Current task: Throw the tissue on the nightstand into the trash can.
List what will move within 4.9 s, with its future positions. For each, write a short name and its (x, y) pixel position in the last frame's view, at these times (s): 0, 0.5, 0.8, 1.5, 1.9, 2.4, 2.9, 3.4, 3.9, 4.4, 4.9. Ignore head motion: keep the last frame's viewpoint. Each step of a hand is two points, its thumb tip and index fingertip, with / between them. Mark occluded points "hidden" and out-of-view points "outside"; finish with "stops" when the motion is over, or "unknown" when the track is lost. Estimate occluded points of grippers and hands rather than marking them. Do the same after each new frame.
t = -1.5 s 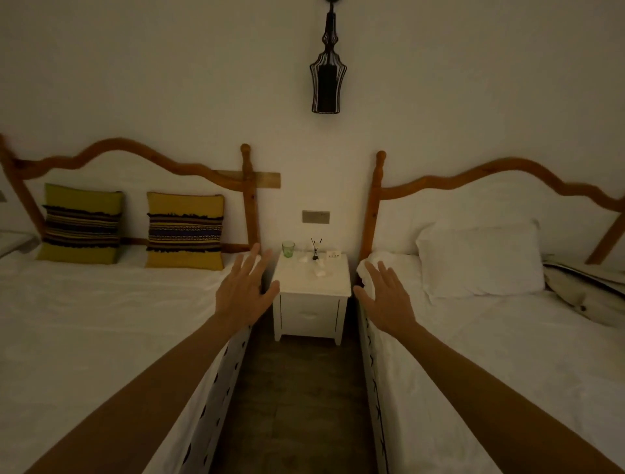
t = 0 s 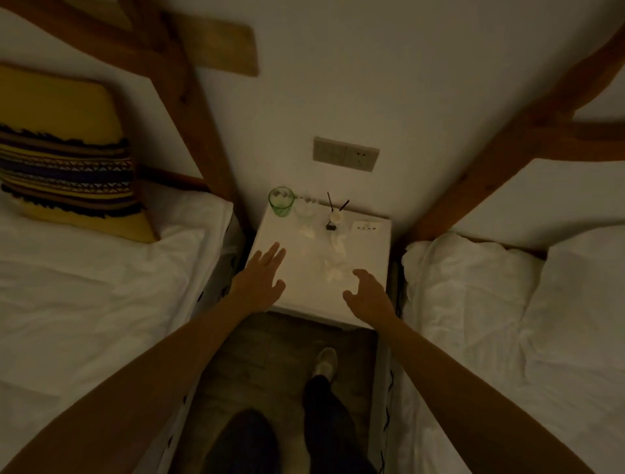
crumpled white tissue: (309, 233) (309, 233) (310, 237) (313, 247) (312, 245) (288, 252) (185, 357) outside hidden hidden hidden
crumpled white tissue wad: (335, 272) (335, 272) (330, 268) (341, 246) (335, 250) (309, 247) (221, 337) outside outside hidden hidden
left hand: (283, 279)/(281, 247) (304, 253)/(309, 236) (307, 244)/(316, 225) (312, 249)/(315, 247) (316, 239)/(315, 242) (291, 237)/(289, 237) (169, 346)/(176, 346) outside unknown
right hand: (345, 292)/(356, 272) (331, 277)/(334, 264) (330, 275)/(327, 260) (336, 248)/(342, 244) (328, 246)/(330, 250) (297, 246)/(301, 249) (209, 334)/(205, 330) outside unknown

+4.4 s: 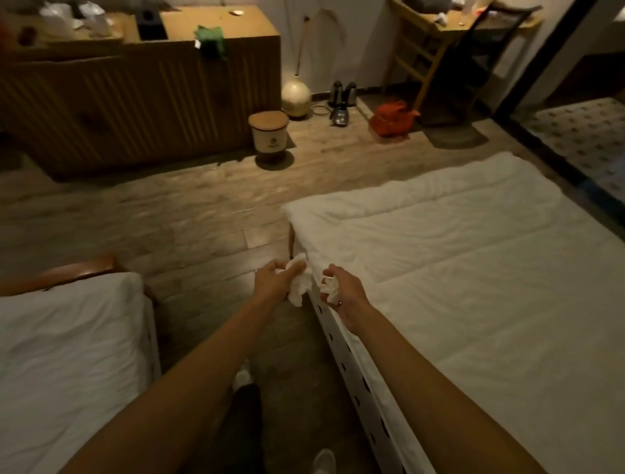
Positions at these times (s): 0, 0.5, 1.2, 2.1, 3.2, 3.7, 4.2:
crumpled white tissue: (299, 281) (238, 180) (246, 95) (244, 58) (248, 79) (252, 76) (265, 99)
crumpled white tissue wad: (330, 289) (259, 191) (261, 105) (252, 58) (253, 80) (258, 85) (271, 104)
left hand: (305, 262)/(293, 271) (239, 171)/(237, 180) (245, 95)/(244, 96) (244, 59)/(244, 63) (248, 80)/(249, 84) (254, 77)/(254, 78) (263, 99)/(265, 103)
right hand: (329, 270)/(322, 276) (254, 179)/(254, 185) (258, 97)/(259, 103) (248, 53)/(248, 55) (248, 79)/(248, 82) (255, 82)/(256, 87) (269, 101)/(269, 106)

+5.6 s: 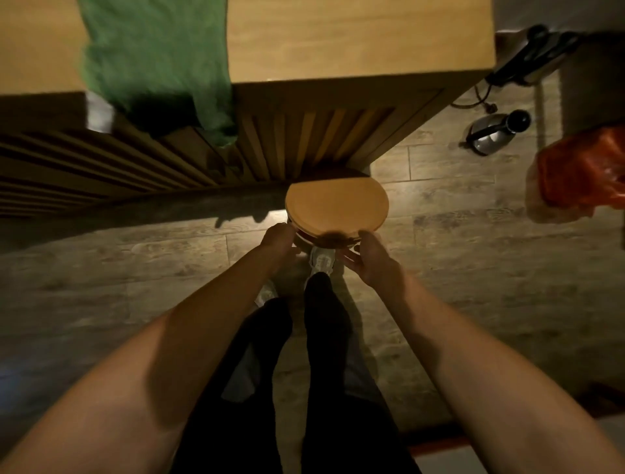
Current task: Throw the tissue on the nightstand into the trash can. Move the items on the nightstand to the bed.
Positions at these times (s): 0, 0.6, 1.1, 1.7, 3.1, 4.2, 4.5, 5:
left hand: (295, 229)/(299, 232) (246, 220)/(257, 223) (141, 207)/(147, 209) outside outside outside outside outside
right hand: (357, 234)/(352, 231) (329, 201)/(327, 198) (244, 183)/(252, 190) outside outside outside outside outside

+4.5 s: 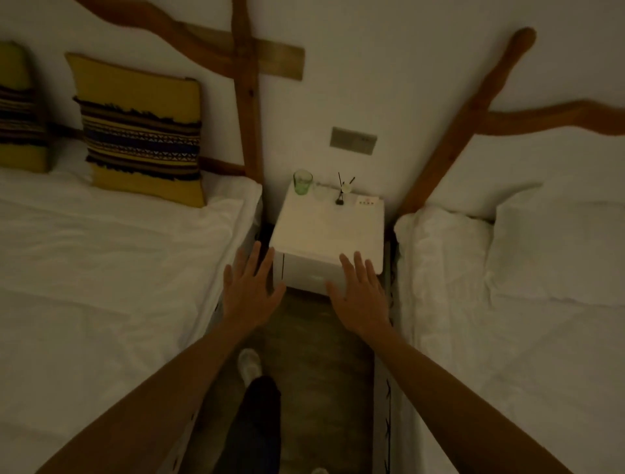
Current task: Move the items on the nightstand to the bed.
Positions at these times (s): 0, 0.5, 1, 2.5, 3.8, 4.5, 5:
green drinking glass: (302, 182) (302, 182) (302, 182) (225, 190) (152, 260) stops
clear drinking glass: (322, 191) (322, 191) (322, 191) (249, 187) (167, 242) hidden hidden
left hand: (283, 278)/(268, 244) (265, 205)/(253, 182) (289, 182)/(278, 168) (237, 192)/(215, 186) (171, 260)/(136, 261) (203, 217)/(165, 209) (289, 187)/(266, 169)
right hand: (330, 278)/(346, 251) (299, 207)/(309, 190) (306, 189)/(313, 176) (244, 196)/(243, 177) (171, 256)/(152, 230) (219, 213)/(220, 185) (291, 190)/(303, 172)

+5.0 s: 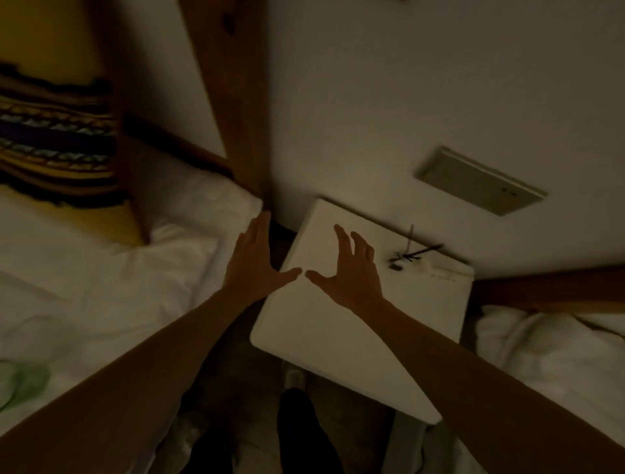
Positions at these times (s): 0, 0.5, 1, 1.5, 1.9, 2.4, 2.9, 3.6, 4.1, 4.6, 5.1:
reed diffuser with white flower: (403, 262) (403, 262) (405, 263) (401, 266) (339, 252) (147, 279) outside outside outside outside outside
small white sign card: (446, 275) (446, 275) (444, 278) (437, 280) (393, 264) (226, 259) outside outside outside outside outside
left hand: (303, 266)/(263, 211) (386, 276)/(374, 239) (407, 273)/(402, 251) (396, 267)/(398, 260) (342, 248)/(333, 255) (150, 294)/(140, 267) outside outside outside outside outside
right hand: (307, 270)/(341, 225) (393, 302)/(398, 299) (454, 284)/(459, 264) (447, 287)/(446, 278) (402, 272)/(403, 267) (231, 261)/(239, 251) outside outside outside outside outside

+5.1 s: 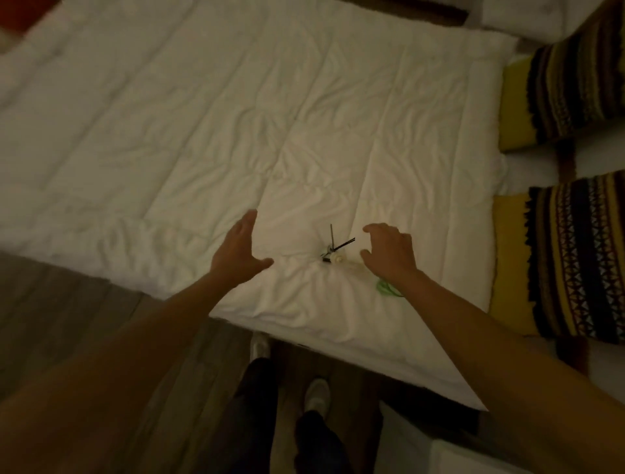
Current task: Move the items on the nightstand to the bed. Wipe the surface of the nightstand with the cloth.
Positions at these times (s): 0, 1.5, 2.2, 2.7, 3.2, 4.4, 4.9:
left hand: (274, 261)/(249, 210) outside outside outside outside outside outside
right hand: (364, 250)/(367, 228) outside outside outside outside outside outside

